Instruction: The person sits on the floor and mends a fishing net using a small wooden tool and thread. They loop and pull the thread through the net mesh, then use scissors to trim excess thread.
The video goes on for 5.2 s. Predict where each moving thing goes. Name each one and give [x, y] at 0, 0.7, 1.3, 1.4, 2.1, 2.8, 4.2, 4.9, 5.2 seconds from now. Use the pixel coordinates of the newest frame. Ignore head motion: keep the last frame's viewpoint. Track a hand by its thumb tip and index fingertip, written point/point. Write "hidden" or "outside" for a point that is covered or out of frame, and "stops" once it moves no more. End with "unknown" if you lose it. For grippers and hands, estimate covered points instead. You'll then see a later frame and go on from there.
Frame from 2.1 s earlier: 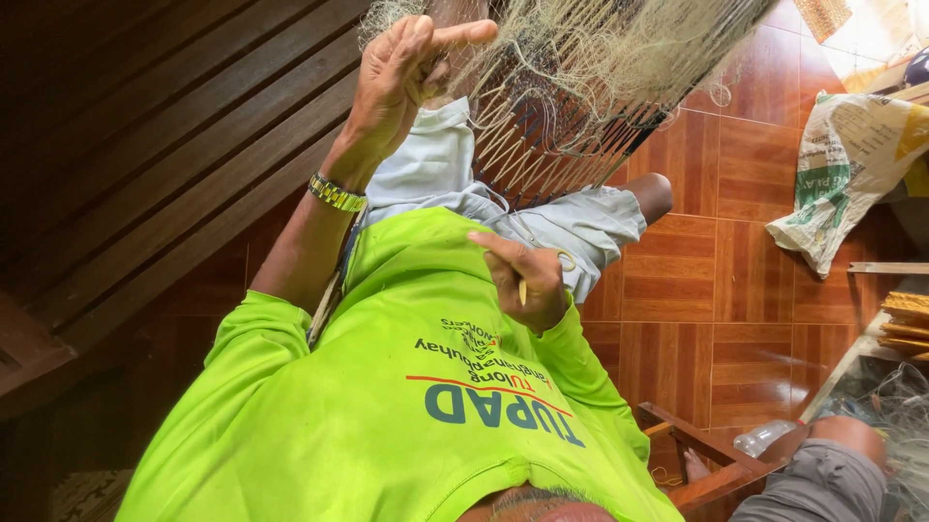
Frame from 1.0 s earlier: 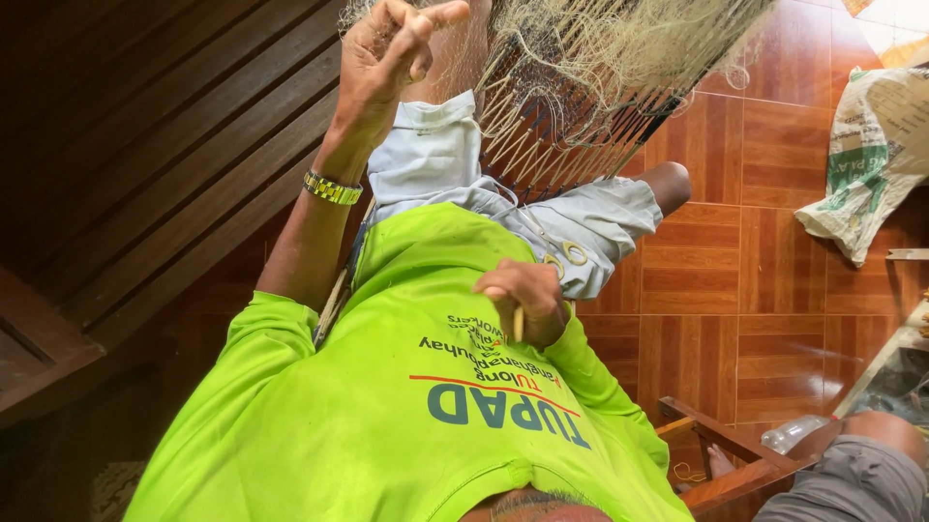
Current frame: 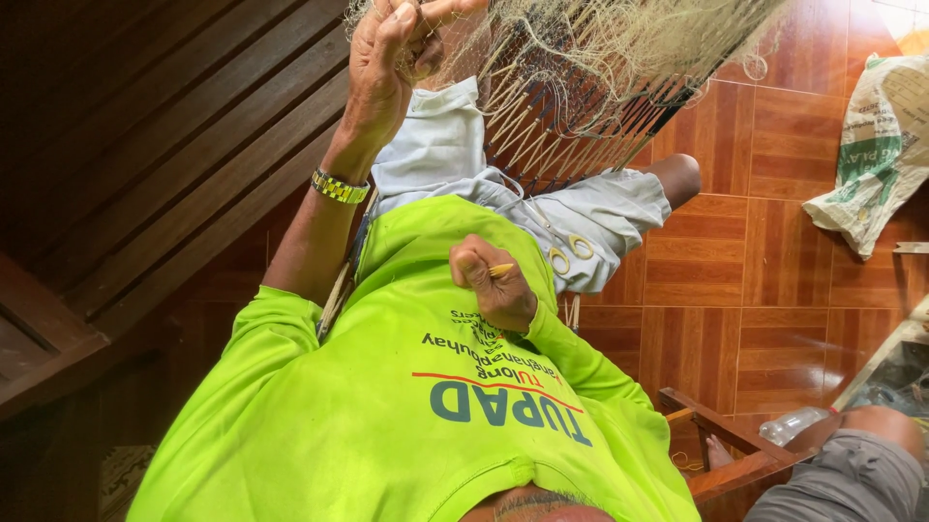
small wooden netting needle: [496, 271] [712, 176] [811, 167] [741, 149] [491, 70] [457, 56] [520, 303] [564, 334] outside
pale nylon fishing net: [598, 39] [593, 25] [581, 34] [579, 36] [588, 25] [609, 23] [607, 26] [622, 1] outside
left hand: [409, 7]/[408, 29] [415, 13]/[406, 38] [405, 26]/[399, 51] [408, 29]/[404, 52] [422, 35]/[417, 58] [452, 59]/[460, 56] [462, 61]/[430, 44] [465, 36]/[433, 34] [452, 37]/[431, 39]
right hand: [464, 258]/[462, 282] [704, 188]/[682, 167] [793, 178]/[818, 140] [723, 161]/[722, 148] [516, 87]/[495, 66] [457, 87]/[471, 39] [501, 303]/[475, 295] [540, 348]/[486, 314] [886, 244]/[848, 241]

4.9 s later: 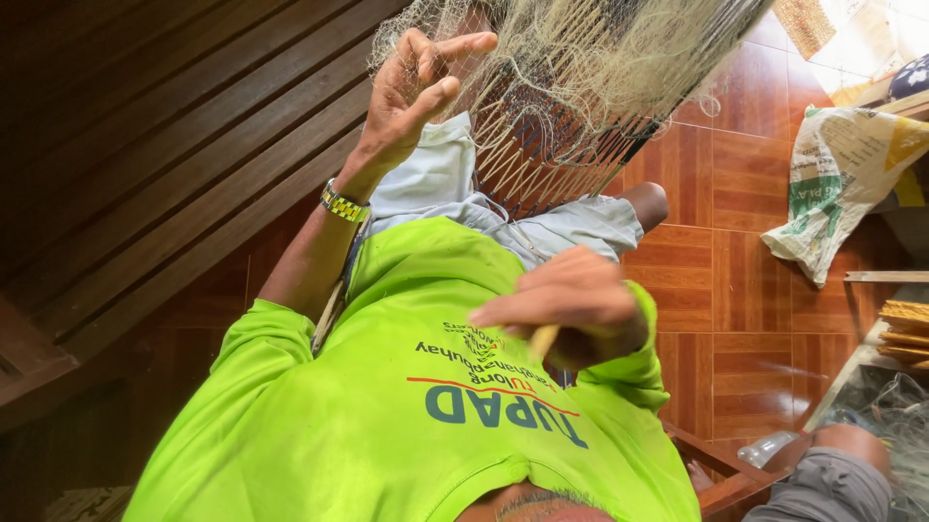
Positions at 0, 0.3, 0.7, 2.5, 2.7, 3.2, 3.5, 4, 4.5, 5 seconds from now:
small wooden netting needle: [547, 334] [843, 266] [783, 274] hidden hidden hidden hidden [537, 126] [524, 112] [571, 167]
pale nylon fishing net: [588, 55] [575, 52] [576, 53] [562, 46] [567, 47] [561, 44] [550, 50] [576, 67] [583, 64] [571, 67]
left hand: [454, 79]/[426, 76] [442, 79]/[424, 81] [462, 84]/[418, 76] [447, 73]/[434, 93] [453, 84]/[433, 95] [451, 61]/[430, 93] [452, 62]/[433, 96] [489, 82]/[464, 109] [493, 91]/[477, 117] [463, 87]/[462, 109]
right hand: [526, 346]/[477, 319] [809, 252]/[781, 252] [732, 280]/[686, 267] unknown

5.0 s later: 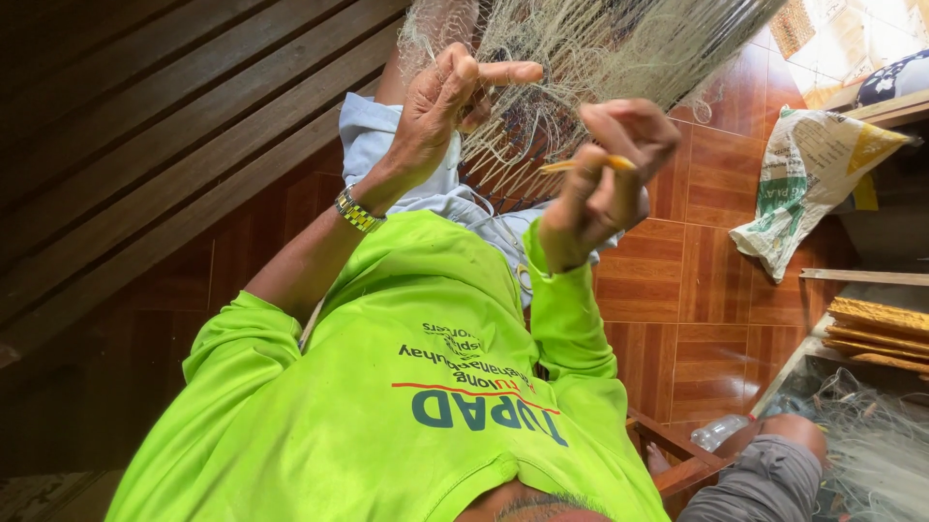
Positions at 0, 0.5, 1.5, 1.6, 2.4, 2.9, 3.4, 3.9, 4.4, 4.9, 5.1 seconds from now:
small wooden netting needle: [588, 164] [720, 159] [766, 281] [788, 292] [814, 475] [701, 432] [555, 386] [612, 295] [820, 139] [626, 227] [576, 250]
pale nylon fishing net: [588, 52] [597, 65] [598, 63] [596, 65] [605, 61] [614, 53] [617, 39] [606, 35] [595, 37] [601, 50] [598, 56]
left hand: [470, 66]/[466, 89] [479, 71]/[527, 68] [475, 61]/[523, 64] [475, 61]/[523, 66] [483, 58]/[531, 63] [483, 70]/[492, 71] [503, 81]/[478, 65] [473, 56]/[463, 64] [465, 58]/[453, 65] [475, 61]/[462, 69] [474, 67]/[461, 76]
right hand: [596, 150]/[587, 117] [697, 161]/[666, 145] [704, 266]/[686, 246] [726, 276]/[702, 256] [702, 440]/[687, 423] [625, 411]/[618, 414] [543, 339]/[517, 335] [621, 283]/[609, 280] [734, 152]/[700, 137] [815, 127]/[780, 129] [592, 251]/[566, 242]

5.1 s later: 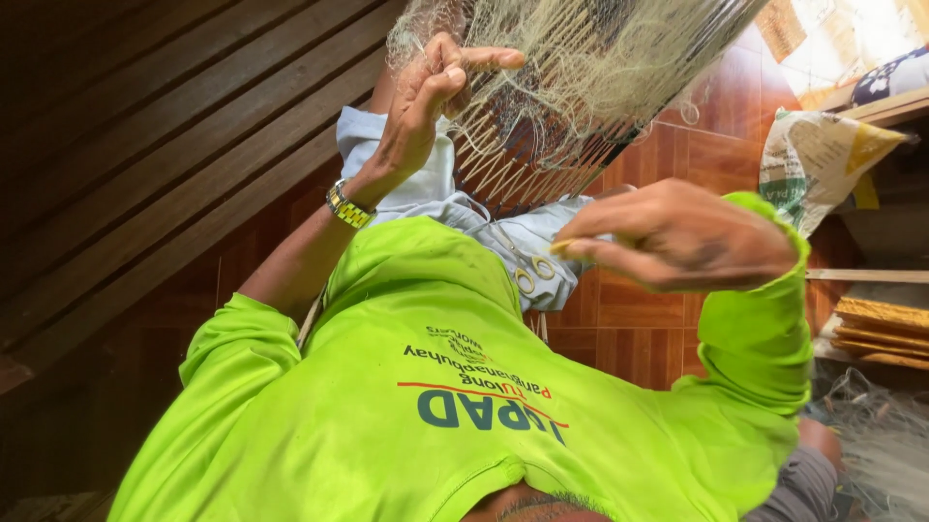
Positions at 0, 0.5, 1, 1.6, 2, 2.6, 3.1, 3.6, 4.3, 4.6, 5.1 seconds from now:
small wooden netting needle: [569, 246] [571, 163] [574, 77] [532, 93] [528, 119] [525, 89] [512, 101] [519, 109] [585, 230] [607, 188] [614, 260]
pale nylon fishing net: [584, 58] [575, 47] [545, 39] [552, 38] [577, 31] [572, 22] [569, 20] [580, 41] [586, 59] stops
left hand: [464, 73]/[451, 83] [456, 69]/[445, 81] [451, 66]/[442, 90] [474, 87]/[463, 102] [479, 82]/[468, 99] [481, 92]/[469, 104] [479, 93]/[470, 104] [473, 98]/[478, 105] [451, 69]/[481, 91] [448, 62]/[455, 93] [459, 69]/[425, 100]
right hand: [584, 247]/[559, 240] outside [590, 86]/[571, 79] [560, 81]/[550, 85] [548, 116]/[540, 116] [542, 73]/[545, 80] [532, 91]/[525, 81] [472, 99]/[476, 95] [589, 227]/[585, 219] [568, 173]/[572, 153] [570, 235]/[562, 229]

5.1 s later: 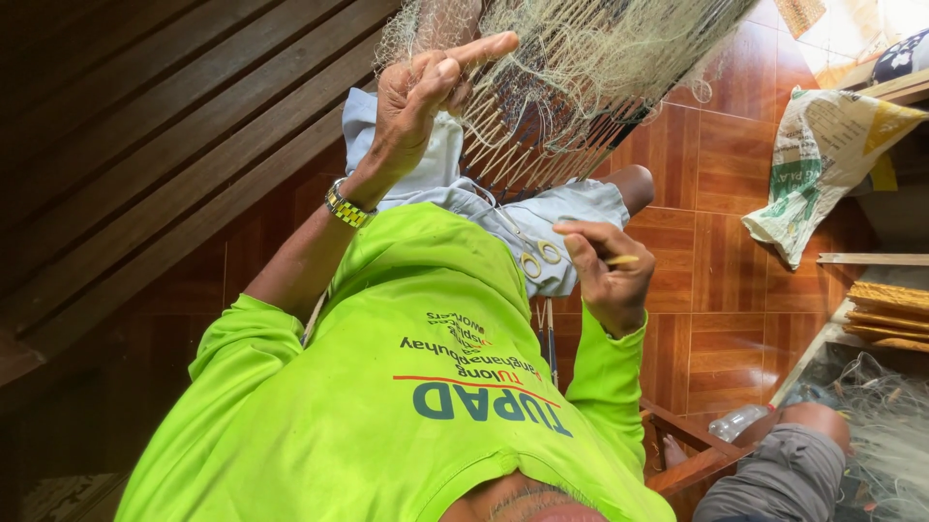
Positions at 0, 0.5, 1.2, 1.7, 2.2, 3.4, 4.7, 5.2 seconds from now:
small wooden netting needle: [617, 261] [609, 289] [658, 318] [532, 284] [483, 230] stops
yellow-handled scissors: [528, 246] [528, 246] [528, 246] [528, 246] [528, 246] [520, 242] [570, 265] [581, 281]
pale nylon fishing net: [588, 49] [586, 52] [580, 68] [569, 88] [560, 106] [569, 88] [568, 90] [560, 105]
left hand: [456, 68]/[422, 100] [441, 66]/[475, 77] [434, 63]/[477, 69] unknown
right hand: [572, 235]/[564, 229] [573, 270]/[561, 263] [642, 297]/[632, 290] [521, 277]/[519, 271] [505, 242]/[497, 224] [529, 264]/[533, 245] [556, 282]/[565, 256] [582, 299]/[581, 276]

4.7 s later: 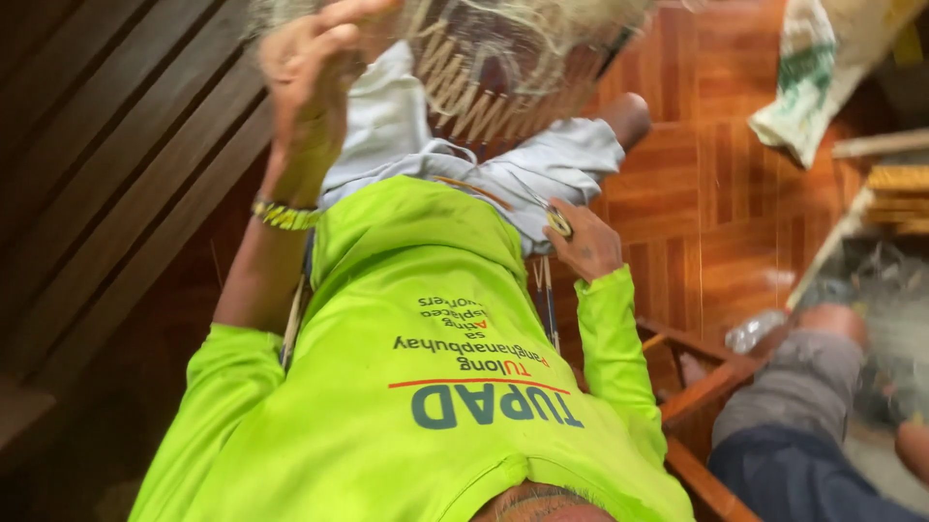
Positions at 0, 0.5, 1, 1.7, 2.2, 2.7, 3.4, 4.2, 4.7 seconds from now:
yellow-handled scissors: [556, 218] [570, 233] [570, 193] [412, 115] [412, 107] [413, 98] [444, 115] [540, 202] [521, 193]
pale nylon fishing net: [515, 22] [510, 42] [502, 28] [508, 36] [506, 37] [508, 35] [528, 23] hidden hidden
left hand: [354, 35]/[344, 71] [349, 58]/[326, 96] [343, 54]/[369, 88] [345, 60]/[349, 90] [344, 59]/[376, 57] [337, 54]/[401, 40] [316, 30]/[331, 59] unknown
right hand: [547, 234]/[552, 204] [575, 248]/[572, 223] [564, 205]/[594, 173] [445, 145]/[457, 110] [440, 136]/[453, 100] [441, 128]/[453, 94] [454, 143]/[468, 109] [544, 228]/[557, 190] [528, 200]/[534, 180]

